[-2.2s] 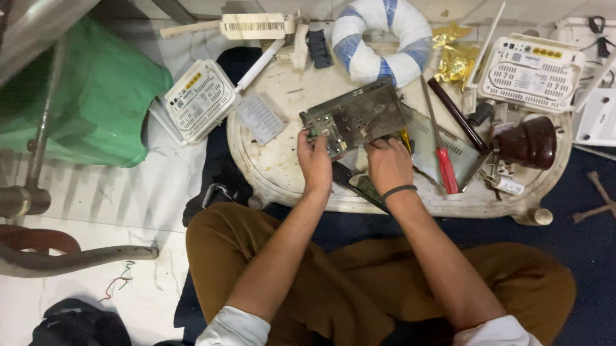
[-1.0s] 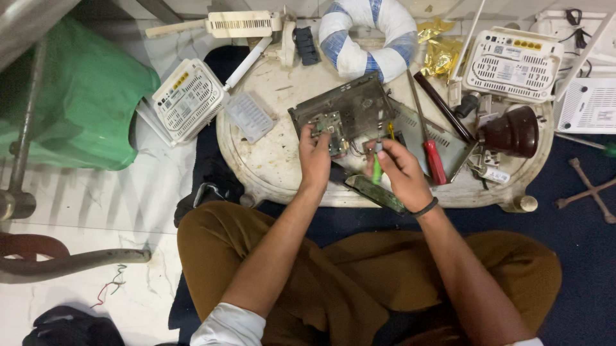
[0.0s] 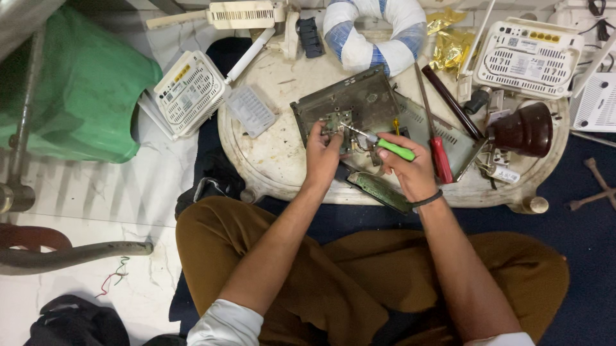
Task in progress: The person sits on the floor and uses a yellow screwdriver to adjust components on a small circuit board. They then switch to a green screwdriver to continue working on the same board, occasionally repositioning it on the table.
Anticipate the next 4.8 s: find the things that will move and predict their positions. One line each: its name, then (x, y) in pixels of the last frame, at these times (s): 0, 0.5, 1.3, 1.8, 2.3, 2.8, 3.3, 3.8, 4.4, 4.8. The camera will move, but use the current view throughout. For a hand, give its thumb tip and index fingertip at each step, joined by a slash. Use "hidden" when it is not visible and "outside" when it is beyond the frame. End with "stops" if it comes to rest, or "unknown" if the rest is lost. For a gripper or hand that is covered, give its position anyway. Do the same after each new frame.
small green circuit board: (339, 128) (346, 136) stops
green-handled screwdriver: (383, 143) (412, 142) (401, 154) (401, 155) (397, 159) (398, 157) (396, 160) (377, 170) (373, 171) (370, 175)
left hand: (340, 134)/(336, 124) (351, 140)/(344, 126) (352, 142)/(346, 122) (351, 143)/(348, 124) (351, 143)/(350, 125) (353, 143)/(352, 128) stops
right hand: (383, 155)/(381, 138) (403, 138)/(408, 133) (381, 148)/(379, 143) (380, 149)/(379, 143) (377, 148)/(376, 143) (378, 148)/(377, 144) (377, 150)/(377, 144) (365, 160)/(366, 151) (362, 160)/(363, 151) (363, 164)/(360, 152)

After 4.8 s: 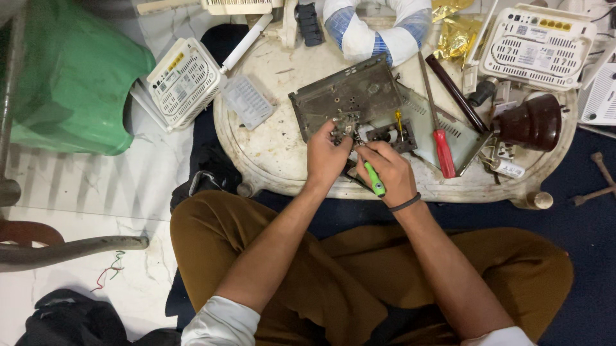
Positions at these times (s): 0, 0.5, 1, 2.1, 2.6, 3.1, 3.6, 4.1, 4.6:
small green circuit board: (345, 128) (344, 128) (343, 128) (327, 122) (345, 132) stops
green-handled screwdriver: (370, 171) (369, 170) (366, 174) (410, 147) (408, 157) (406, 165) (405, 160) (386, 162) (380, 161)
left hand: (348, 135)/(348, 123) (348, 136)/(349, 124) (347, 135)/(347, 124) (332, 122)/(331, 114) (341, 137)/(343, 122) (344, 142)/(345, 116) (345, 138)/(341, 111) (347, 134)/(345, 124) (348, 135)/(346, 125)
right hand: (362, 159)/(359, 147) (360, 156)/(360, 146) (357, 162)/(356, 151) (394, 136)/(399, 124) (391, 146)/(392, 137) (382, 154)/(383, 148) (383, 147)/(383, 143) (371, 151)/(371, 142) (366, 153)/(366, 141)

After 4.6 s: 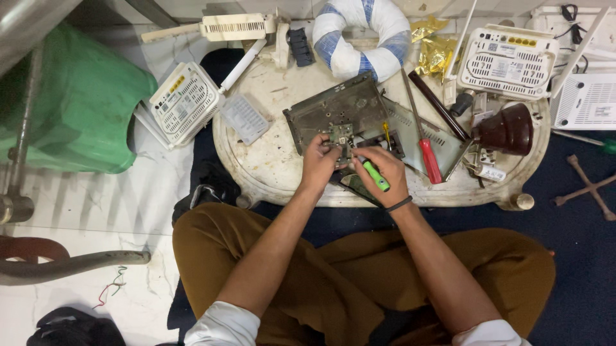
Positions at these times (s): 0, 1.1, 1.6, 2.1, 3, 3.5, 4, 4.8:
small green circuit board: (341, 144) (340, 144) (343, 145) (341, 147) (337, 156) (338, 157) (327, 154) (336, 145)
green-handled screwdriver: (370, 168) (371, 187) (372, 189) (377, 188) (373, 195) (362, 204) (371, 204) (392, 163)
dark drive mechanism frame: (380, 144) (380, 144) (380, 144) (375, 146) (370, 154) (365, 166) (365, 175) (365, 153)
left hand: (340, 148)/(338, 140) (341, 151)/(336, 135) (343, 154)/(336, 138) (341, 158)/(337, 139) (339, 166)/(335, 146) (337, 167)/(330, 149) (328, 165)/(321, 146) (332, 154)/(329, 136)
right hand: (357, 161)/(356, 151) (358, 177)/(362, 164) (362, 180)/(363, 165) (365, 180)/(369, 164) (362, 191)/(367, 171) (355, 205)/(360, 184) (360, 199)/(367, 181) (376, 152)/(369, 148)

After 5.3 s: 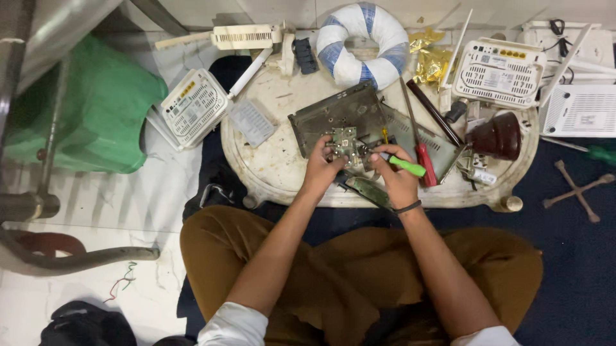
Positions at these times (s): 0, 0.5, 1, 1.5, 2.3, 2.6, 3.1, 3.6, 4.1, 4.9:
small green circuit board: (345, 146) (344, 148) (343, 150) (343, 151) (342, 149) (350, 149) (360, 155) (366, 157) (368, 157) (350, 149)
left hand: (346, 159)/(335, 137) (348, 156)/(338, 143) (343, 150)/(339, 146) (346, 152)/(341, 145) (345, 150)/(340, 136) (347, 163)/(350, 138) (360, 175)/(362, 147) (369, 172)/(368, 139) (371, 172)/(370, 139) (337, 140)/(355, 141)
right hand: (374, 158)/(376, 152) (368, 159)/(370, 149) (372, 157)/(369, 150) (371, 155)/(369, 146) (378, 153)/(373, 143) (366, 159)/(369, 146) (370, 156)/(374, 148) (376, 154)/(378, 149) (377, 155)/(377, 148) (386, 145)/(386, 141)

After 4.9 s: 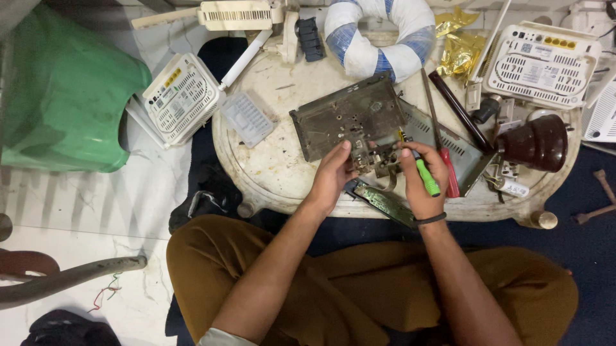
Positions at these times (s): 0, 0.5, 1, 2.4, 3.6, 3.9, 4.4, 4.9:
small green circuit board: (360, 154) (339, 143) (347, 146) (359, 152) (361, 150) (359, 147) (365, 152) (371, 159)
green-handled screwdriver: (423, 169) (397, 180) (414, 168) (416, 171) (411, 170) (416, 167) (415, 170) (416, 176)
left hand: (344, 143)/(365, 143) (335, 140)/(346, 136) (351, 149)/(354, 143) (373, 170)/(366, 153) (373, 169)/(365, 147) (365, 169)/(364, 145) (366, 172)/(371, 147) (378, 180)/(383, 156)
right hand: (403, 152)/(403, 146) (376, 171)/(380, 164) (389, 163)/(408, 151) (387, 170)/(399, 156) (388, 162)/(386, 154) (392, 160)/(389, 153) (390, 159)/(390, 151) (389, 160)/(394, 154)

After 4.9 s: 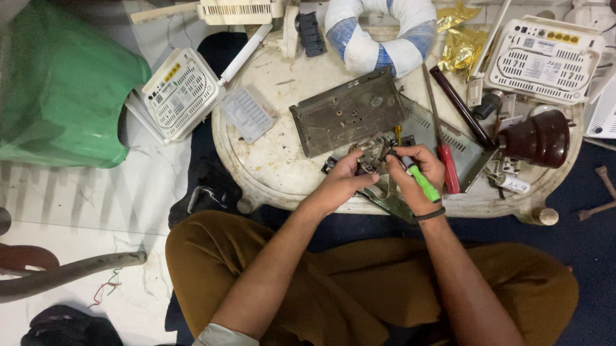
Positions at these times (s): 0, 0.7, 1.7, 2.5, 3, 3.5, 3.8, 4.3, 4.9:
small green circuit board: (372, 157) (377, 162) (377, 163) (378, 163) (380, 166) (378, 166) (367, 156) (355, 143) (355, 142)
green-handled screwdriver: (417, 174) (414, 176) (413, 177) (413, 178) (410, 177) (401, 176) (414, 173) (426, 161) (426, 160)
left hand: (379, 178)/(383, 154) (385, 191)/(389, 137) (384, 191)/(389, 138) (382, 192)/(389, 138) (386, 193)/(388, 138) (377, 181)/(385, 138) (365, 170)/(367, 132) (356, 151)/(365, 133) (352, 153)/(345, 133)
right hand: (390, 158)/(395, 152) (390, 160)/(396, 153) (390, 161)/(396, 152) (390, 159)/(398, 151) (388, 159)/(401, 147) (387, 163)/(400, 151) (393, 154)/(404, 150) (404, 152)/(406, 142) (404, 152)/(406, 143)

